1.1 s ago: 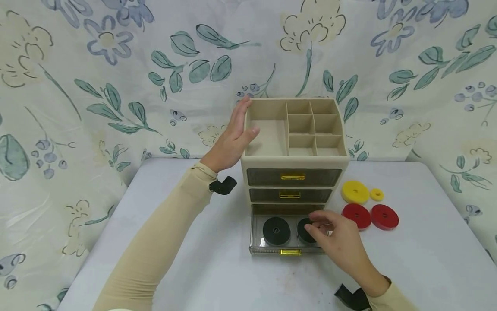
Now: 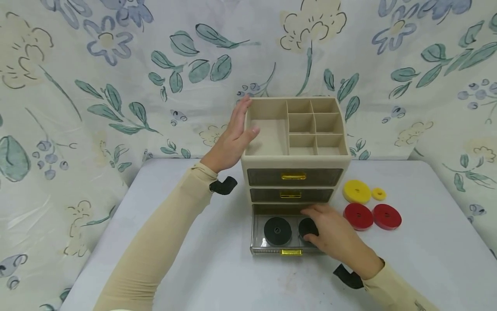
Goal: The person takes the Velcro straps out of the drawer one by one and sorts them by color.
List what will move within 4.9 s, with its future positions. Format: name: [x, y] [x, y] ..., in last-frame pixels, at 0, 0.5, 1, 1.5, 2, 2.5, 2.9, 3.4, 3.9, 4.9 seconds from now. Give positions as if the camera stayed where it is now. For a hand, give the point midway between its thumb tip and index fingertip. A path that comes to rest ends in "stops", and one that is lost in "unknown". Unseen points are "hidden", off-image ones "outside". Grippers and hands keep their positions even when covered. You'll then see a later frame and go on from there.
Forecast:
smaller black Velcro roll: [309, 230] [309, 230] [308, 230] [305, 229] [305, 228] [306, 227] [309, 227] [313, 227] [319, 227] [335, 226]
right hand: [290, 224] [293, 228] [295, 230] [293, 229] [292, 229] [292, 228] [293, 228] [298, 229] [303, 227] [318, 227]

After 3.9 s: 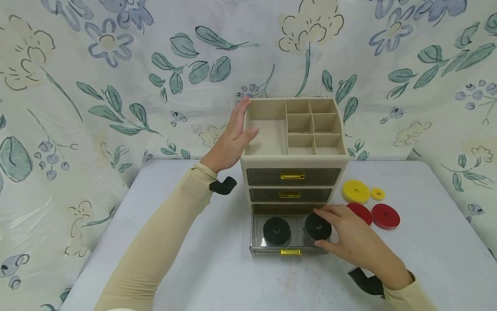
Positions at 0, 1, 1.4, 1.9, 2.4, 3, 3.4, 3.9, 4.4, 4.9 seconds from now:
smaller black Velcro roll: [318, 226] [333, 225] [341, 224] [345, 227] [352, 231] [357, 235] [359, 238] [361, 242] stops
right hand: [302, 227] [317, 227] [324, 225] [330, 228] [335, 234] [340, 237] [342, 241] stops

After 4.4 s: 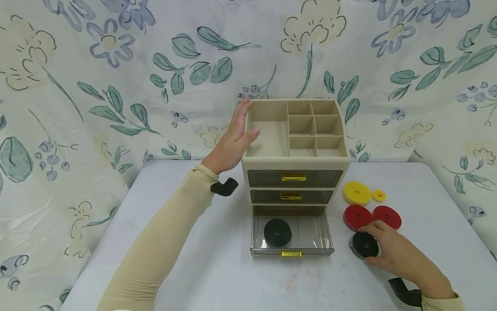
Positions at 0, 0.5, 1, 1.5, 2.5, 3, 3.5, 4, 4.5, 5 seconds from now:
right hand: [346, 246] [345, 245] [343, 240] [338, 232] [312, 230] [300, 231] [288, 228] [277, 229] [270, 231] [268, 231]

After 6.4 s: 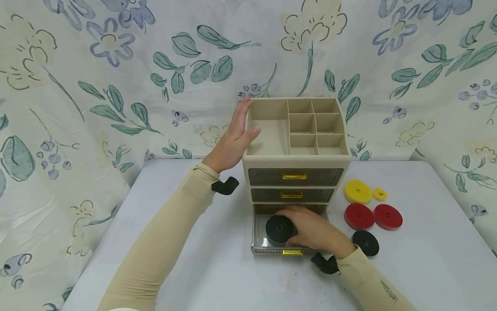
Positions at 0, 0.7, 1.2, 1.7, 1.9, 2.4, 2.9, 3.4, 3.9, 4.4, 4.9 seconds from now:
larger black Velcro roll: [280, 230] [282, 228] [288, 227] [294, 224] [297, 224] [304, 225] [311, 227] [321, 228] [329, 228] [340, 230] [348, 230]
right hand: [268, 228] [272, 227] [277, 226] [283, 224] [286, 224] [292, 225] [299, 226] [309, 227] [315, 229] [324, 230] [333, 231]

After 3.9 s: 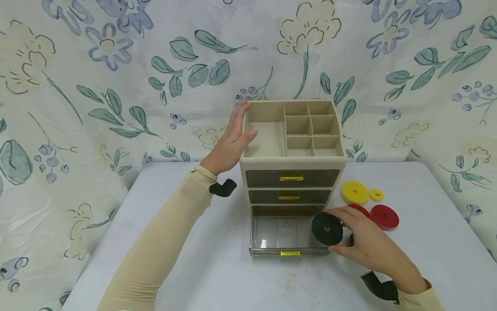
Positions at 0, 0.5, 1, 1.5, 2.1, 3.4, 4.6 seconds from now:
larger black Velcro roll: [326, 229] [336, 230] [345, 231] [355, 233] [366, 238] [387, 241] [393, 245]
right hand: [312, 229] [322, 230] [330, 231] [341, 233] [353, 237] [375, 241] [379, 246]

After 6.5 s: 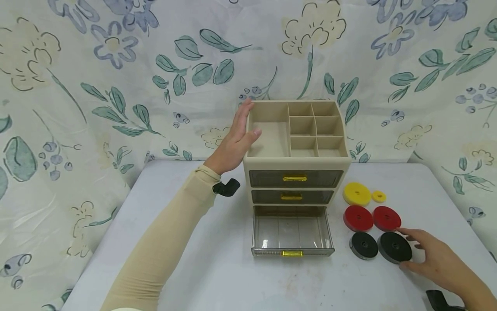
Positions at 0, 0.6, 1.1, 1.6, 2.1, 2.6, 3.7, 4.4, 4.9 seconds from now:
right hand: [382, 247] [377, 242] [365, 242] [348, 244] [330, 251] [318, 251] [304, 261] [288, 260] [284, 257]

